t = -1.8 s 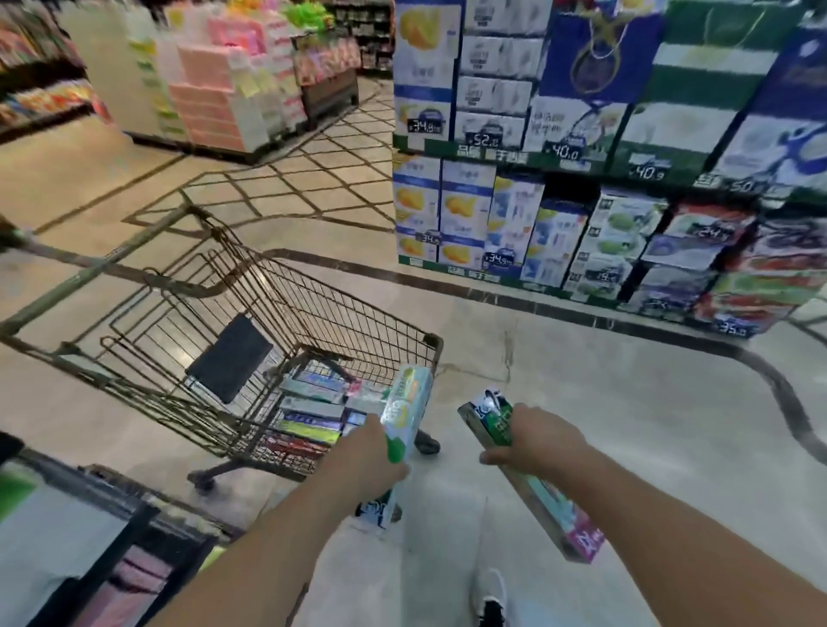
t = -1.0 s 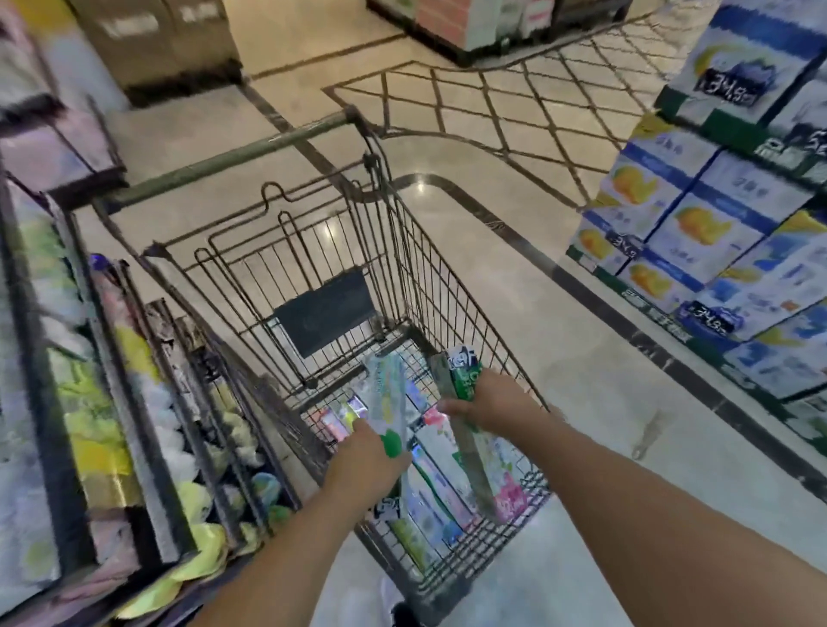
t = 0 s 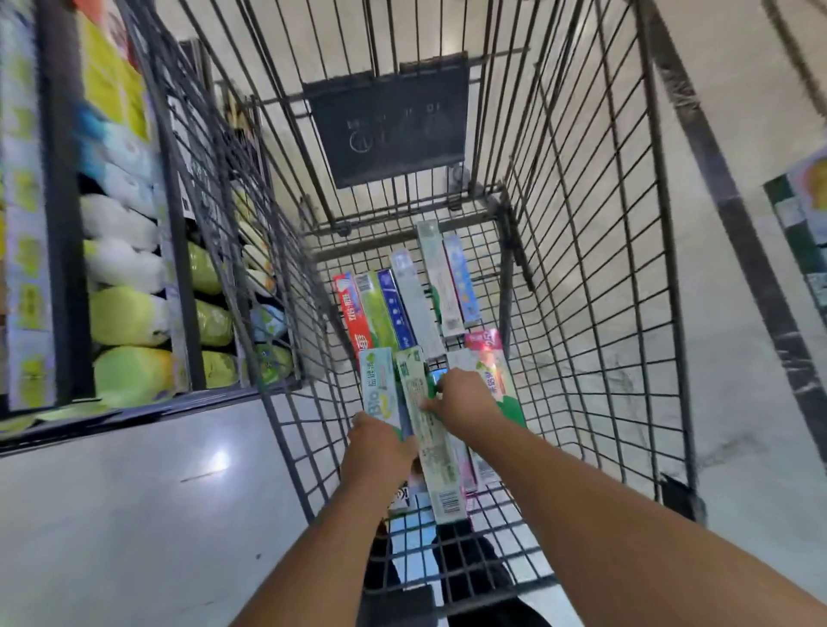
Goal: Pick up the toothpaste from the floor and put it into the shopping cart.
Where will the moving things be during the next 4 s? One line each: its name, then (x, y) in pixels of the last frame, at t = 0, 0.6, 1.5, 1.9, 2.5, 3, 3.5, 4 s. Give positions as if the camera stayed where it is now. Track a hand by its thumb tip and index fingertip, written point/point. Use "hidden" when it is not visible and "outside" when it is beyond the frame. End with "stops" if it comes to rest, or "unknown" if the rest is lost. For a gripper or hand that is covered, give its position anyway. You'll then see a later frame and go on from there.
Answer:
green and pale blue toothpaste box: (384, 414) outside hidden hidden hidden hidden hidden hidden
green and pink toothpaste box: (430, 437) (472, 617) hidden hidden hidden hidden hidden hidden
left hand: (413, 434)/(359, 415) (284, 196)/(179, 106) unknown
right hand: (421, 405)/(444, 407) (504, 136)/(558, 24) unknown

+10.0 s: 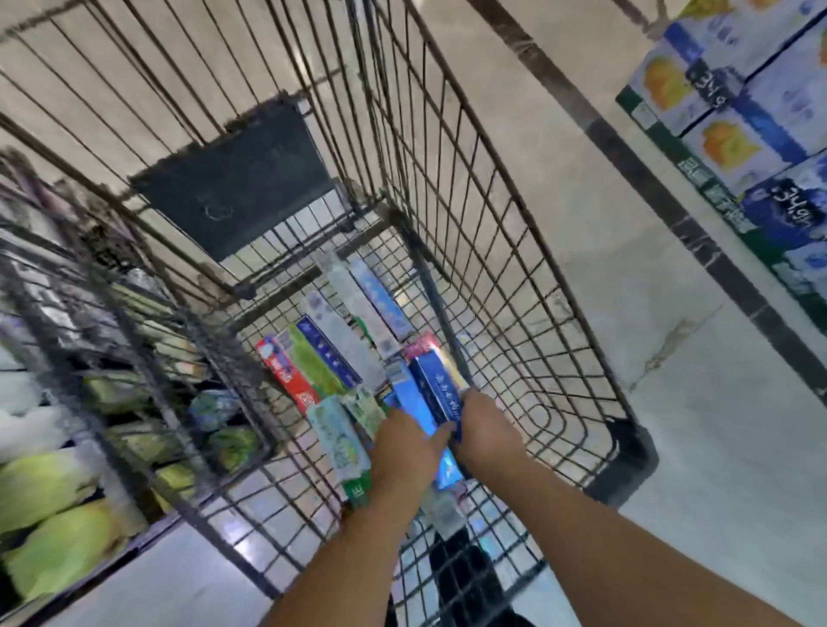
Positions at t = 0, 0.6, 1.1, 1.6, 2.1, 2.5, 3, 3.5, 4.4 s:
shiny light blue toothpaste box: (421, 420) (418, 440) stops
dark blue toothpaste box: (442, 394) (431, 406) (441, 420) stops
left hand: (454, 420)/(416, 431) (412, 429)/(395, 447) outside unknown
right hand: (449, 431)/(462, 411) (450, 448)/(455, 423) (177, 503)/(304, 269) unknown

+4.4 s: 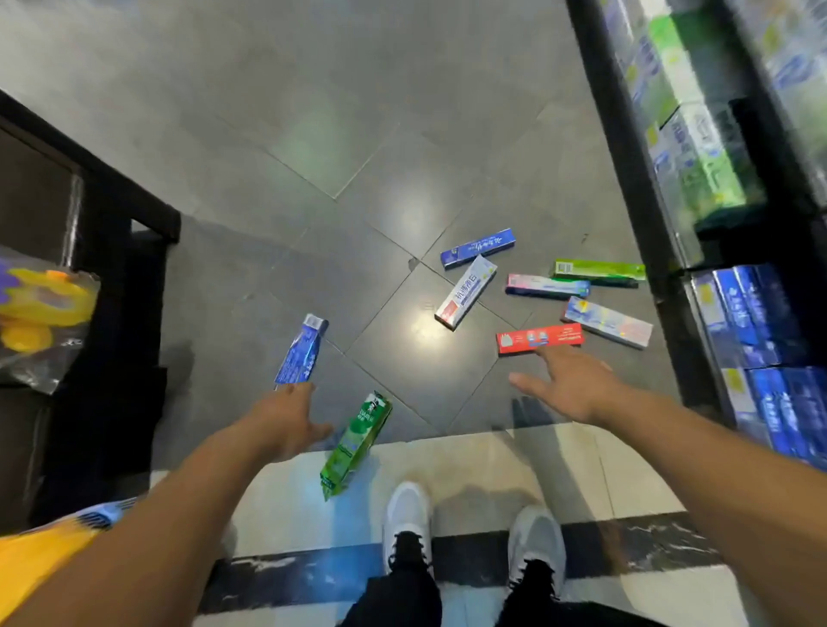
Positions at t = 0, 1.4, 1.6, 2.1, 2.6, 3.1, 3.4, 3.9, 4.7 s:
white toothpaste box: (465, 291) (465, 292) (526, 212) hidden hidden hidden hidden hidden hidden
red toothpaste box: (539, 339) (585, 367) (729, 376) hidden hidden hidden hidden hidden hidden
left hand: (330, 428)/(309, 393) (469, 316)/(442, 288) (534, 258)/(488, 214) unknown
right hand: (506, 375)/(531, 353) (592, 386)/(606, 363) (760, 409)/(791, 380) unknown

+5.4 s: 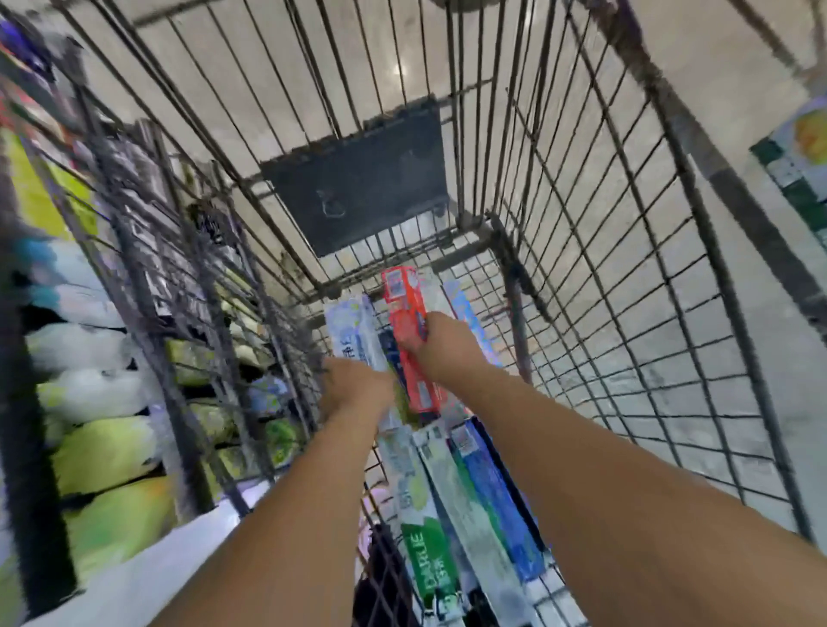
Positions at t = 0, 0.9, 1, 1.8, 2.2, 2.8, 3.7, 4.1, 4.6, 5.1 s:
white toothpaste box: (355, 352) (369, 407) (369, 407) (369, 407) hidden hidden hidden hidden hidden hidden
red toothpaste box: (412, 339) (400, 368) (400, 368) (400, 368) hidden hidden hidden hidden hidden hidden
left hand: (388, 372)/(326, 367) (413, 344)/(340, 303) (428, 364)/(311, 284) unknown
right hand: (403, 329)/(423, 350) (470, 337)/(511, 298) (522, 320)/(562, 249) unknown

